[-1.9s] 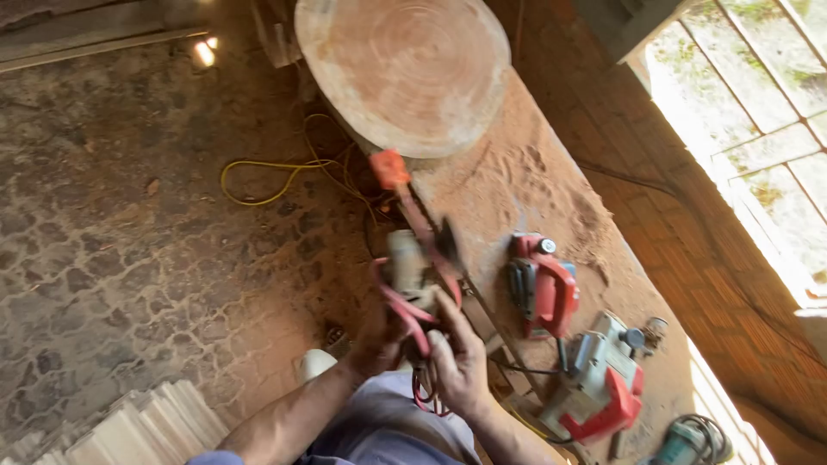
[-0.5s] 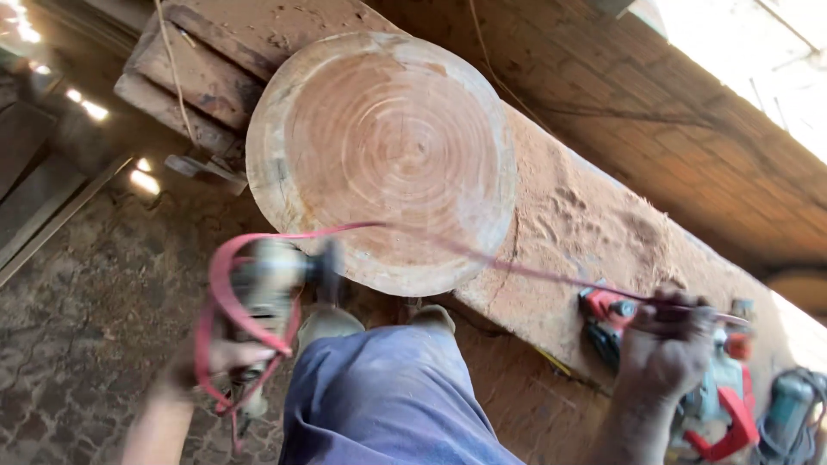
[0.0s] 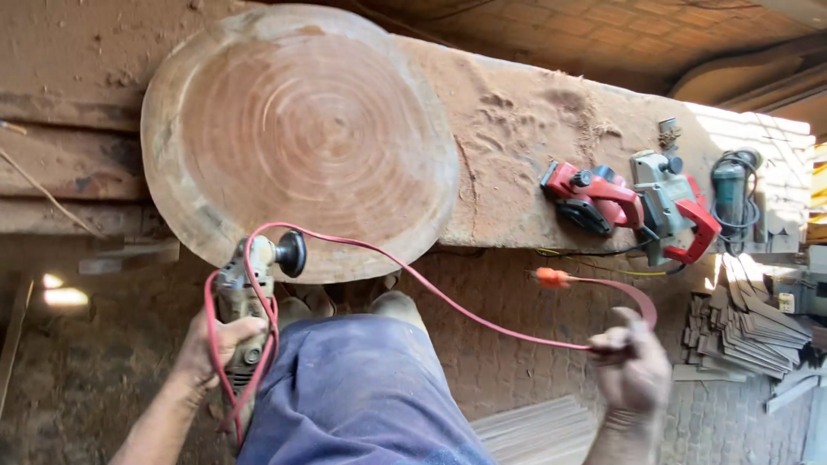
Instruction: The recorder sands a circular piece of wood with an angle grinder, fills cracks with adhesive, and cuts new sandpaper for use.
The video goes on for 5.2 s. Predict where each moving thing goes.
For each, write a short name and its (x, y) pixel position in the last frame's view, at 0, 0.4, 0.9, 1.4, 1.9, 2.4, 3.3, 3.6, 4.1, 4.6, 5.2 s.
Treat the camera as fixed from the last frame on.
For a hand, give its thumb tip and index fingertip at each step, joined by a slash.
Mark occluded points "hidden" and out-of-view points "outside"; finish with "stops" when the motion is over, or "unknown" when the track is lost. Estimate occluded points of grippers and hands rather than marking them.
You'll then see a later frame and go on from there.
angle grinder with red cord: (246, 316) (244, 297) (248, 327) (214, 203) (246, 215) (262, 188) stops
small white glue bottle: hidden hidden hidden hidden hidden hidden hidden outside (305, 52) (336, 37) (405, 107)
left hand: (257, 326)/(261, 307) (242, 349)/(257, 258) (264, 372)/(253, 303) (190, 191)/(175, 172) (232, 216)/(237, 232) (267, 242)/(278, 251) unknown
right hand: (646, 321)/(625, 308) (441, 346)/(454, 330) (347, 333)/(338, 311) (392, 317)/(395, 298) (465, 241)/(495, 223) (427, 177)/(451, 143) (425, 165)/(451, 138) (425, 162)/(453, 138) (426, 152)/(455, 133) (426, 154)/(456, 133) (429, 154)/(461, 140)

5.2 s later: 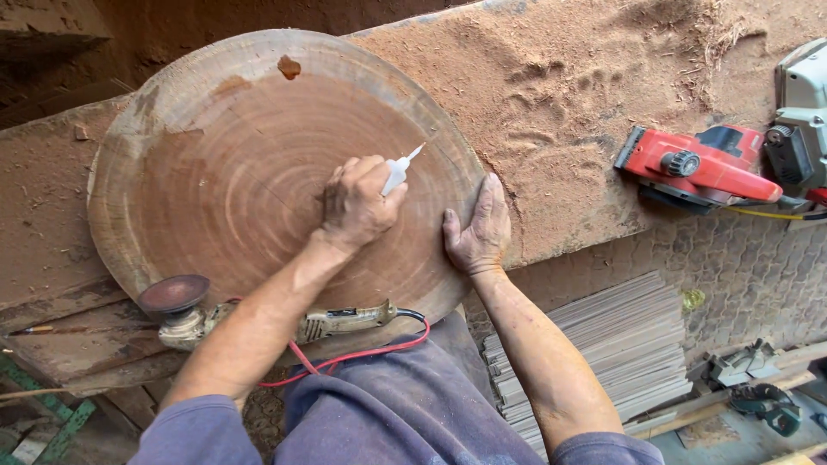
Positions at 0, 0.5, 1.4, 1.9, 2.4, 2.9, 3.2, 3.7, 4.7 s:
angle grinder with red cord: (300, 327) (300, 327) (300, 327) (300, 327) (253, 316) (339, 297) (398, 264) (392, 271) (393, 269)
small white glue bottle: (395, 173) (447, 186) (456, 289) (394, 331) outside (125, 311) (122, 257) (131, 255) (144, 205)
left hand: (406, 187)/(385, 187) (460, 197)/(436, 199) (455, 298)/(439, 294) (413, 337)/(399, 330) outside/(159, 464) (142, 311)/(119, 310) (132, 263)/(129, 264) (140, 262)/(141, 263) (151, 216)/(152, 219)
right hand: (446, 212)/(486, 177) (496, 220)/(513, 192) (570, 219)/(556, 228) (532, 246)/(539, 235) (250, 366)/(233, 297) (314, 357)/(304, 296) (369, 303)/(388, 264) (361, 305)/(381, 271) (361, 305)/(383, 274)

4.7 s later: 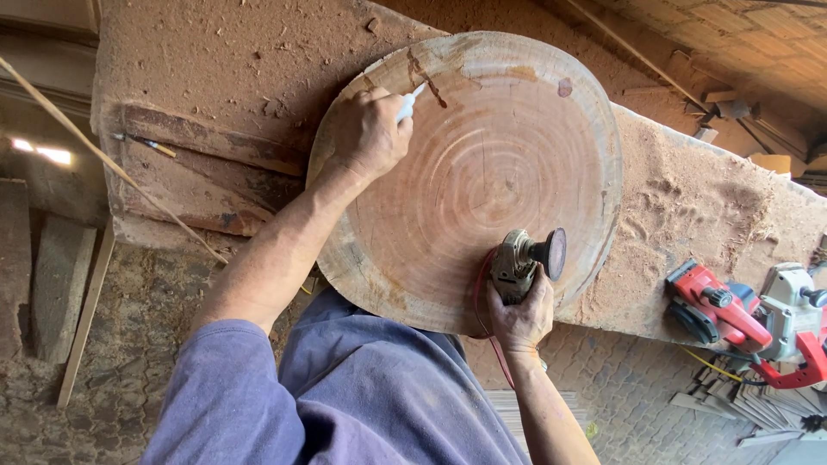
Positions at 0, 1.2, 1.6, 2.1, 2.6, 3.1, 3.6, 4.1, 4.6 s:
angle grinder with red cord: (514, 269) (516, 272) (517, 271) (520, 268) (519, 271) (517, 271) (516, 275) (520, 275) (622, 315)
small white glue bottle: (404, 107) (321, 230) (341, 306) (320, 312) (323, 282) (314, 271) (315, 268) (359, 347) (407, 349)
left hand: (402, 119)/(396, 121) (326, 236)/(323, 239) (346, 312)/(335, 319) (329, 318)/(318, 326) (334, 288)/(326, 293) (323, 278)/(317, 285) (321, 269)/(316, 278) (362, 351)/(358, 353) (411, 351)/(405, 362)
right hand: (487, 284)/(540, 265) (483, 279)/(541, 260) (484, 281)/(541, 258) (491, 286)/(544, 265) (488, 286)/(538, 266) (486, 286)/(535, 266) (492, 294)/(531, 271) (503, 306)/(540, 270) (597, 326)/(645, 314)

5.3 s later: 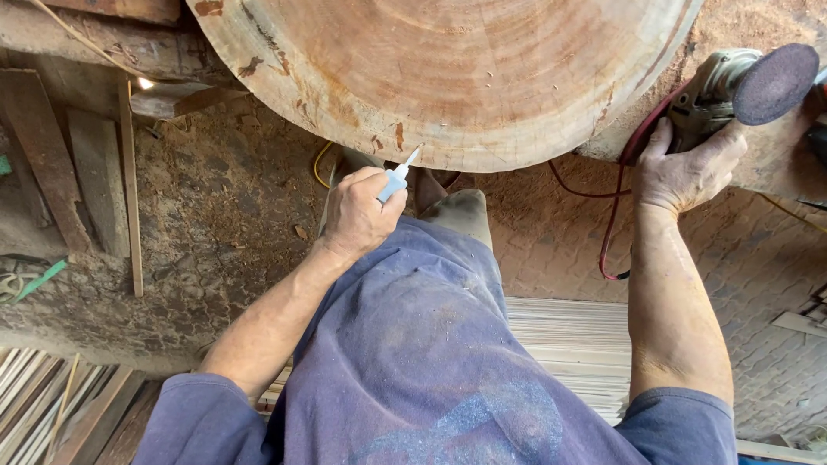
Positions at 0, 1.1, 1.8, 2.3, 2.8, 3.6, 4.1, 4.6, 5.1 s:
small white glue bottle: (393, 183) (432, 192) (454, 184) (462, 172) (489, 178) (472, 163) (517, 133) (521, 127) (530, 121)
left hand: (396, 188)/(383, 200) (432, 194)/(416, 214) (458, 188)/(440, 206) (466, 178)/(453, 193) (489, 183)/(473, 199) (467, 165)/(452, 180) (518, 140)/(502, 149) (521, 130)/(505, 147) (535, 127)/(517, 137)
right hand: (667, 126)/(742, 111) (666, 123)/(741, 116) (667, 124)/(748, 113) (670, 123)/(747, 116) (671, 122)/(748, 116) (672, 121)/(751, 113) (672, 123)/(751, 116) (673, 122)/(757, 116) (675, 122)/(758, 114)

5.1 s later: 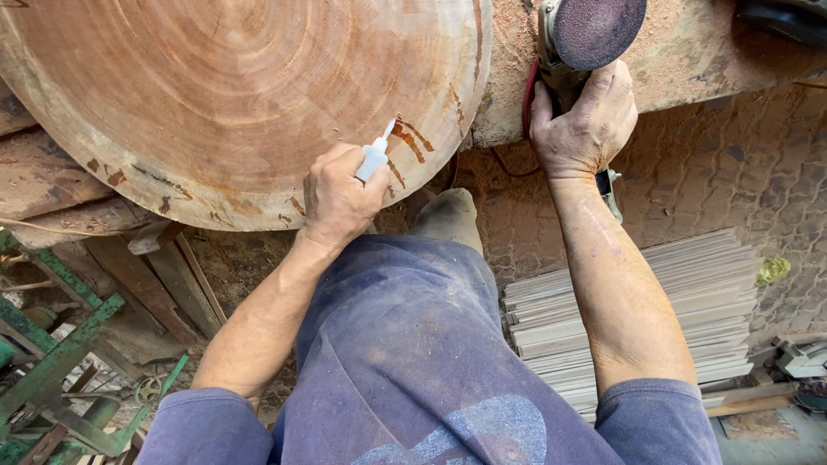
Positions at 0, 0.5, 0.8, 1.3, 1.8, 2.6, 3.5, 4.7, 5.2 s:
angle grinder with red cord: (566, 75) (564, 79) (568, 77) (570, 78) (575, 65) (580, 68) (577, 58) (583, 54) (584, 56)
small white glue bottle: (372, 160) (427, 159) (419, 133) (418, 82) (274, 221) (305, 250) (304, 260) (273, 264) (248, 257)
left hand: (378, 164)/(368, 179) (428, 166)/(412, 175) (423, 144)/(412, 150) (429, 90)/(415, 99) (281, 227)/(279, 232) (309, 257)/(302, 263) (305, 265)/(300, 278) (279, 267)/(276, 280) (252, 260)/(253, 270)
right hand: (543, 83)/(607, 48) (544, 82)/(607, 44) (540, 79)/(605, 45) (537, 92)/(597, 47) (537, 73)/(581, 45) (533, 80)/(576, 60) (530, 91)/(565, 67) stops

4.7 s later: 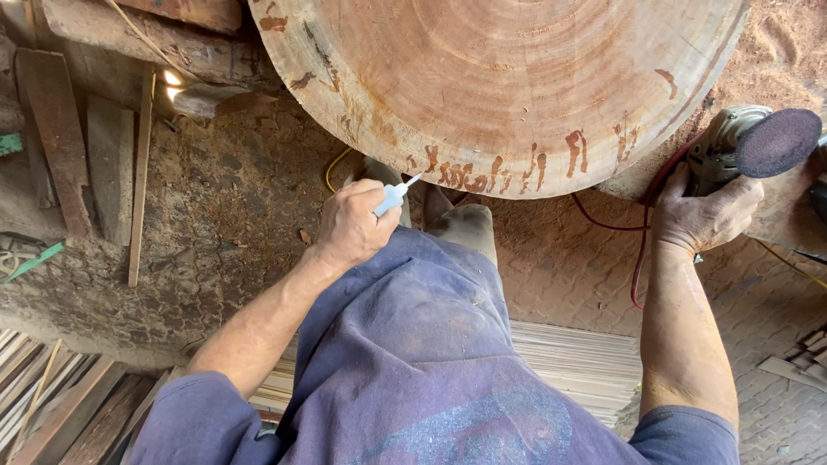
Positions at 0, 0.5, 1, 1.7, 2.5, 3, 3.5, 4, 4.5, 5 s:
angle grinder with red cord: (718, 158) (718, 159) (715, 161) (723, 157) (725, 160) (726, 158) (740, 168) stops
small white glue bottle: (389, 198) (375, 178) (348, 189) (307, 169) (274, 135) (261, 114) (228, 34) outside (270, 18) (285, 11)
left hand: (393, 203)/(384, 214) (380, 183)/(372, 193) (353, 191)/(345, 212) (316, 172)/(310, 188) (282, 138)/(276, 157) (273, 118)/(263, 141) (238, 41)/(227, 44) (240, 5)/(228, 21) (279, 24)/(273, 38) (296, 16)/(288, 30)
right hand: (685, 166)/(744, 164) (683, 165)/(742, 165) (683, 166)/(741, 169) (685, 164)/(742, 170) (694, 166)/(756, 158) (692, 164)/(771, 146) (596, 156)/(650, 128) outside outside outside

